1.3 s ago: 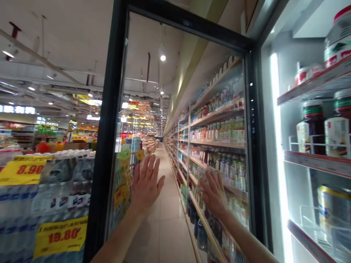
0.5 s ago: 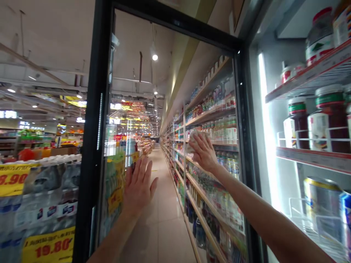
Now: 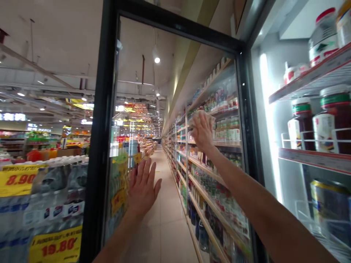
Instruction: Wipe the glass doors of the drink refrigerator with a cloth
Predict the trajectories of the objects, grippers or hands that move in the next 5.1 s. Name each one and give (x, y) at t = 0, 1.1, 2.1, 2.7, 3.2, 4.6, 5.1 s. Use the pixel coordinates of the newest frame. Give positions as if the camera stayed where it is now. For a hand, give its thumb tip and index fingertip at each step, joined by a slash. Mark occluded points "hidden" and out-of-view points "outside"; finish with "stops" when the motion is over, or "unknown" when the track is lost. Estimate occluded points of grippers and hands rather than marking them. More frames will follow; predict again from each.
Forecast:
small whitish cleaning cloth: (202, 122) (136, 156) (168, 192) (200, 193) (191, 204) (206, 191) (194, 183)
left hand: (158, 178)/(155, 163) (125, 183)/(121, 166) (133, 210)/(127, 195) (149, 212)/(146, 198) (164, 213)/(162, 198) (163, 211)/(161, 197) (161, 211)/(161, 196)
right hand: (190, 131)/(188, 120) (137, 173)/(125, 163) (165, 210)/(158, 198) (185, 204)/(184, 190) (195, 211)/(190, 199) (197, 201)/(195, 187) (189, 192)/(187, 179)

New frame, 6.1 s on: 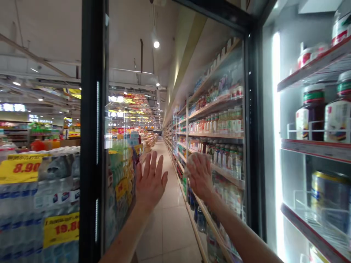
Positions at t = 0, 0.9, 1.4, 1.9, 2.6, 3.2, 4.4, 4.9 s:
small whitish cleaning cloth: (198, 164) (225, 154) (214, 157) (225, 145) (213, 140) (205, 127) (173, 140) (172, 196)
left hand: (165, 170)/(162, 155) (165, 170)/(162, 156) (165, 170)/(162, 156) (165, 170)/(163, 155) (164, 170)/(162, 155) (164, 170)/(162, 156) (182, 156)/(180, 139) (167, 204)/(176, 189)
right hand: (195, 170)/(192, 158) (213, 160)/(221, 148) (211, 162)/(214, 149) (212, 151)/(217, 138) (205, 146)/(208, 133) (202, 136)/(202, 122) (188, 150)/(188, 132) (189, 144)/(190, 128)

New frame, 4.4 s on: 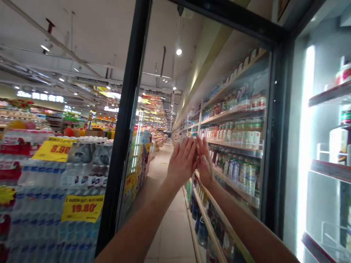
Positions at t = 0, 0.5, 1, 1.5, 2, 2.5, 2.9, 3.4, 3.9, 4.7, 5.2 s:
small whitish cleaning cloth: (190, 145) (182, 199) (149, 139) (166, 149) (179, 133) (175, 115) (181, 122) (193, 133) (171, 107) (167, 138) (169, 132)
left hand: (197, 161)/(197, 144) (177, 206)/(187, 193) (164, 162)/(163, 145) (170, 159)/(173, 142) (180, 143)/(184, 129) (186, 134)/(187, 119) (187, 136)/(191, 122) (192, 141)/(199, 130) (186, 124)/(186, 111) (170, 147)/(174, 132) (177, 149)/(179, 134)
right hand: (204, 156)/(206, 138) (205, 150)/(208, 135) (200, 154)/(200, 138) (203, 148)/(202, 134) (209, 145)/(211, 131) (214, 145)/(218, 131) (215, 146)/(218, 131) (216, 146)/(219, 131) (218, 146)/(222, 131) unknown

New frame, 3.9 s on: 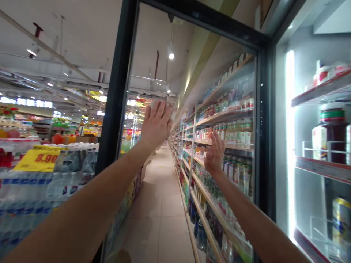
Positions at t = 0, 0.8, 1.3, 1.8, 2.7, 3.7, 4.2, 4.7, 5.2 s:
small whitish cleaning cloth: (162, 110) (158, 141) (160, 136) (183, 148) (162, 135) (151, 141) (180, 165) (176, 147) (175, 144)
left hand: (177, 127)/(177, 114) (162, 151)/(165, 135) (169, 152)/(171, 137) (186, 163)/(192, 150) (171, 154)/(175, 139) (162, 162)/(166, 146) (178, 175)/(186, 162) (180, 164)/(185, 150) (178, 156)/(181, 141)

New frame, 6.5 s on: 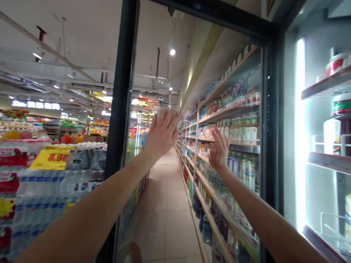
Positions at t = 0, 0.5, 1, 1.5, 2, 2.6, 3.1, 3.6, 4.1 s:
small whitish cleaning cloth: (168, 119) (180, 138) (242, 126) (237, 121) (223, 132) (208, 138) (228, 141) (217, 147) (210, 155)
left hand: (180, 137)/(181, 122) (175, 142)/(174, 124) (168, 145)/(170, 130) (171, 147)/(170, 131) (170, 146)/(169, 132) (172, 148)/(170, 134) (172, 148)/(170, 134) (171, 147)/(170, 132) (175, 166)/(176, 152)
right hand: (213, 145)/(212, 131) (191, 147)/(186, 132) (226, 125)/(228, 117) (220, 123)/(224, 112) (214, 138)/(217, 125) (202, 147)/(202, 135) (214, 149)/(216, 136) (211, 155)/(214, 141) (208, 164)/(205, 152)

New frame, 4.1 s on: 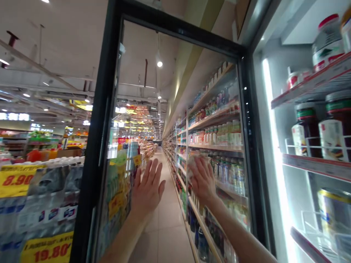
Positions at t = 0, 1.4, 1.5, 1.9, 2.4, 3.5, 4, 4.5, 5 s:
small whitish cleaning cloth: (198, 164) (202, 191) (211, 187) (223, 183) (230, 172) (232, 152) (209, 147) (220, 132) (205, 124)
right hand: (196, 174)/(193, 161) (202, 198)/(198, 186) (206, 196)/(203, 184) (215, 192)/(213, 180) (219, 184)/(219, 171) (222, 158)/(222, 146) (209, 154)/(205, 144) (212, 139)/(210, 128) (196, 135)/(193, 124)

